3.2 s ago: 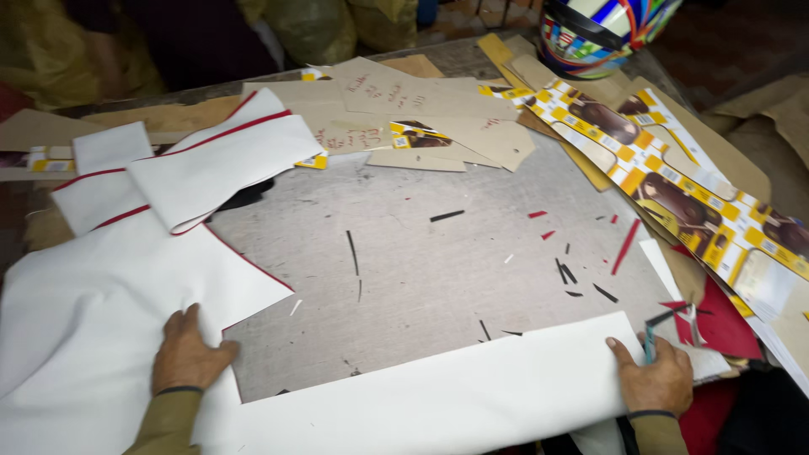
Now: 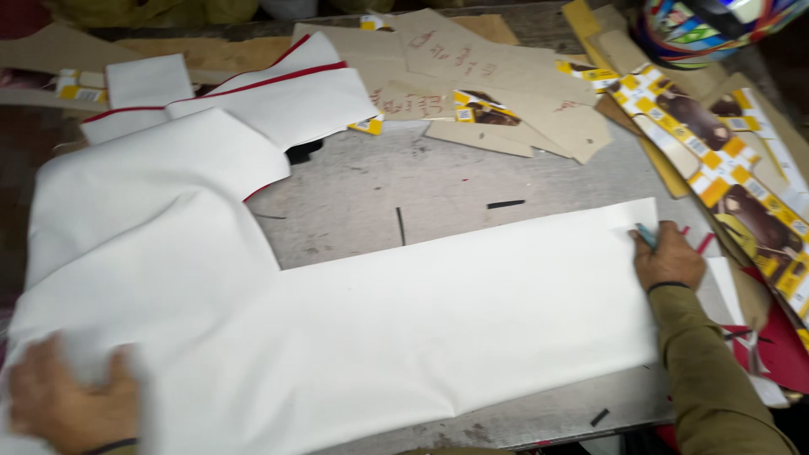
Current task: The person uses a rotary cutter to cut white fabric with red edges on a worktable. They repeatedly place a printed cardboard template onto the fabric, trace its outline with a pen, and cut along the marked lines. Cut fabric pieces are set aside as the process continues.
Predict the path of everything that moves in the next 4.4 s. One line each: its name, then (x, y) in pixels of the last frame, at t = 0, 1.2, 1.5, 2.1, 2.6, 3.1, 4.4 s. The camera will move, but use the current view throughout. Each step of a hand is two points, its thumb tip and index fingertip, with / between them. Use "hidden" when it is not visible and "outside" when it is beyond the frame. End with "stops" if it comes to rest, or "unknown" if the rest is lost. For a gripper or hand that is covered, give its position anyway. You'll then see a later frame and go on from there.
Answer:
large white fabric sheet with red underside: (253, 316) (265, 300) stops
teal-handled cutter: (646, 236) (666, 249) stops
long tapered cardboard template with a hole: (506, 82) (506, 82) (506, 82) (506, 82) (524, 100) (538, 84) (526, 267)
right hand: (629, 226)/(659, 231) (584, 326)/(627, 286) (574, 224)/(590, 169) (496, 163)/(523, 111) (537, 149)/(609, 109) (614, 131)/(616, 111) (629, 287)/(651, 269)

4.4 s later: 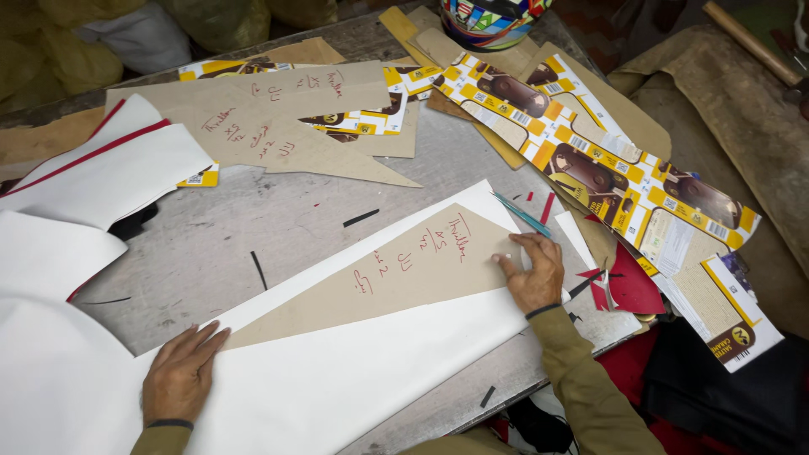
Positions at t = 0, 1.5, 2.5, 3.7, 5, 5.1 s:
teal-handled cutter: (523, 216) (523, 216) (523, 216) (523, 216) (511, 212) (505, 207)
left hand: (220, 351)/(227, 333) (210, 333)/(216, 322) (188, 334)/(170, 310) (293, 296)/(292, 284) (472, 290)/(452, 219) (472, 290)/(453, 216)
right hand: (495, 262)/(508, 240) (514, 277)/(513, 259) (517, 273)/(511, 260) (513, 277)/(508, 260) (517, 222)/(522, 206) (517, 215)/(515, 197)

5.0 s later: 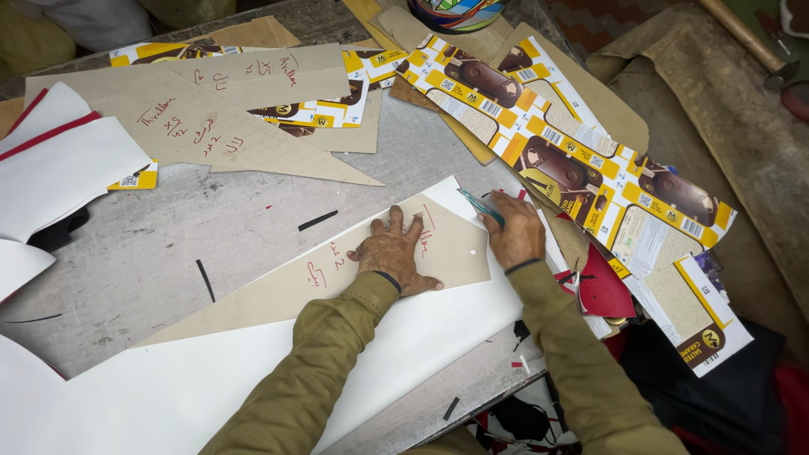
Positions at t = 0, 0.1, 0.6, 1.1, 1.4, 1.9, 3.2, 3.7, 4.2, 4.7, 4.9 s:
teal-handled cutter: (482, 207) (477, 202) (441, 202) (442, 205) (485, 233) (526, 260) (507, 300) (514, 301) (494, 273) (510, 265) (519, 261)
left hand: (439, 293)/(419, 216) (439, 294)/(419, 214) (440, 294)/(419, 211) (440, 293)/(420, 211) (440, 295)/(420, 213) (443, 293)/(422, 212) (446, 294)/(425, 212) (445, 293)/(424, 212) (441, 290)/(419, 208) (176, 347)/(173, 324) (157, 350)/(162, 339)
right hand: (488, 219)/(492, 202) (488, 211)/(486, 192) (446, 207)/(434, 192) (448, 211)/(438, 199) (489, 238)/(479, 226) (527, 264)/(519, 251) (502, 304)/(501, 281) (507, 308)/(505, 287) (469, 287)/(488, 269) (470, 271)/(484, 256) (477, 271)/(490, 257)

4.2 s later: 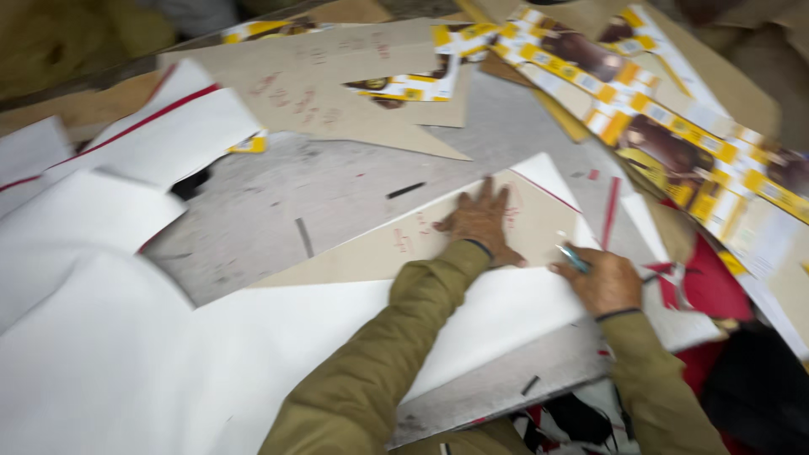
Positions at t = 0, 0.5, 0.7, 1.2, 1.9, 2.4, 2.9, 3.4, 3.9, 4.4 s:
teal-handled cutter: (575, 259) (587, 255) (595, 252) (597, 254) (602, 256) (607, 259) (449, 282) (286, 305) (284, 305) (300, 306)
long tapered cardboard template with a hole: (449, 240) (448, 231) (443, 237) (430, 243) (446, 243) stops
left hand: (523, 269)/(504, 185) (274, 298)/(271, 278) (258, 299)/(263, 290) (257, 300)/(268, 288) (256, 299)/(270, 288) (253, 287)/(272, 290) (289, 269)/(335, 270) (278, 289)/(339, 273) (285, 278)/(339, 275) (278, 290)/(338, 277)
right hand: (552, 269)/(572, 253) (549, 255)/(565, 241) (557, 256)/(572, 242) (569, 257)/(581, 240) (573, 261)/(581, 243) (575, 263)/(584, 245) (553, 263)/(558, 247) (261, 309)/(255, 302) (261, 310)/(255, 303) (285, 312)/(269, 300)

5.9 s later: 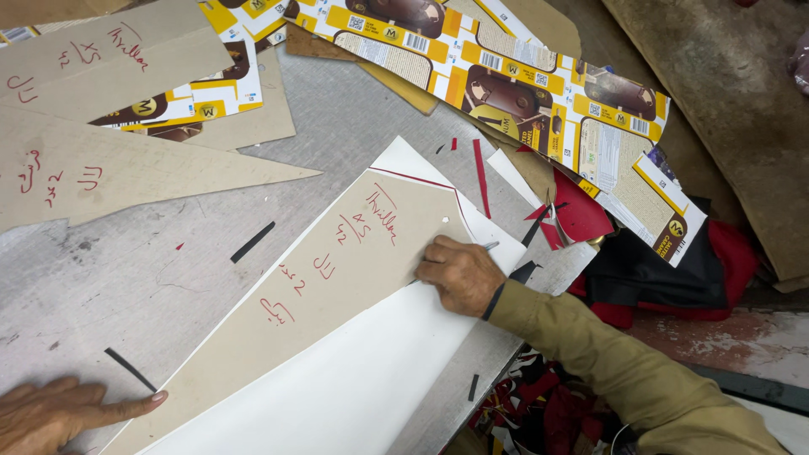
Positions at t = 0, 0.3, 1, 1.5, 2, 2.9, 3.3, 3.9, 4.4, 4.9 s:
teal-handled cutter: (455, 262) (530, 218) (409, 200) (182, 347) (195, 337) (386, 144) (407, 100) (400, 107) stops
long tapered cardboard template with a hole: (322, 276) (322, 276) (322, 276) (322, 276) (322, 276) (322, 276) (322, 276) (318, 266) (322, 272) (475, 59)
left hand: outside/(156, 407) outside/(152, 403) (126, 452)/(147, 389) (181, 386)/(142, 400) (192, 392)/(159, 403) (206, 385)/(159, 413) (205, 383)/(160, 414) (205, 377)/(144, 408) (222, 375)/(126, 411) (221, 377)/(138, 416)
right hand: (442, 275)/(425, 274) (512, 230)/(501, 225) (417, 212)/(402, 198) (168, 368)/(146, 371) (160, 376)/(149, 382) (372, 159)/(361, 163) (406, 155)/(395, 125) (412, 207)/(427, 180) (414, 190)/(422, 179) (587, 84)/(605, 81)

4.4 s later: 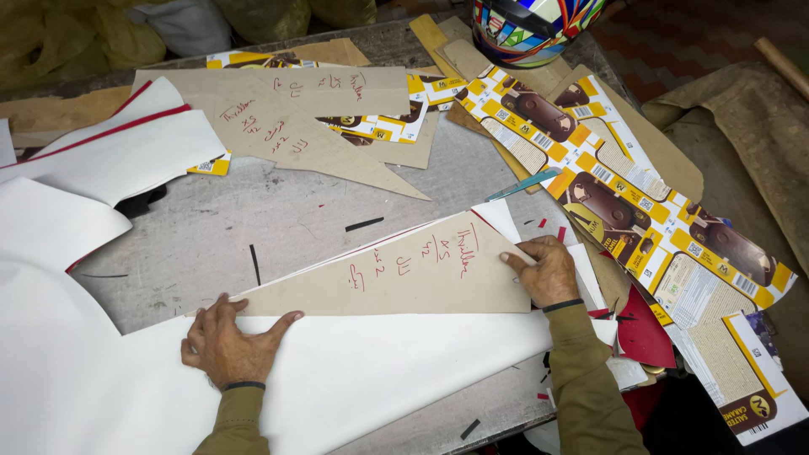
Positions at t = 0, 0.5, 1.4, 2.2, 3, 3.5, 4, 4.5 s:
teal-handled cutter: (523, 185) (523, 185) (523, 185) (523, 185) (523, 185) (529, 191) (483, 177) (224, 322)
long tapered cardboard template with a hole: (404, 276) (589, 169) (559, 181) (559, 181) (559, 181) (559, 181) hidden hidden
tapered white fabric piece: hidden (412, 272) (407, 274) (345, 300) (332, 270) stops
left hand: (299, 318)/(236, 306) (299, 318)/(239, 313) (236, 355)/(194, 322) (245, 354)/(189, 321) (246, 357)/(187, 331) (242, 361)/(179, 334) (226, 366)/(178, 341) (232, 366)/(185, 342)
right hand: (502, 253)/(512, 248) (693, 224)/(713, 229) (482, 267)/(516, 236) (374, 282)/(397, 264) (365, 235)/(380, 220) (517, 229)/(498, 190) (474, 184)/(468, 183) (207, 323)/(202, 315)

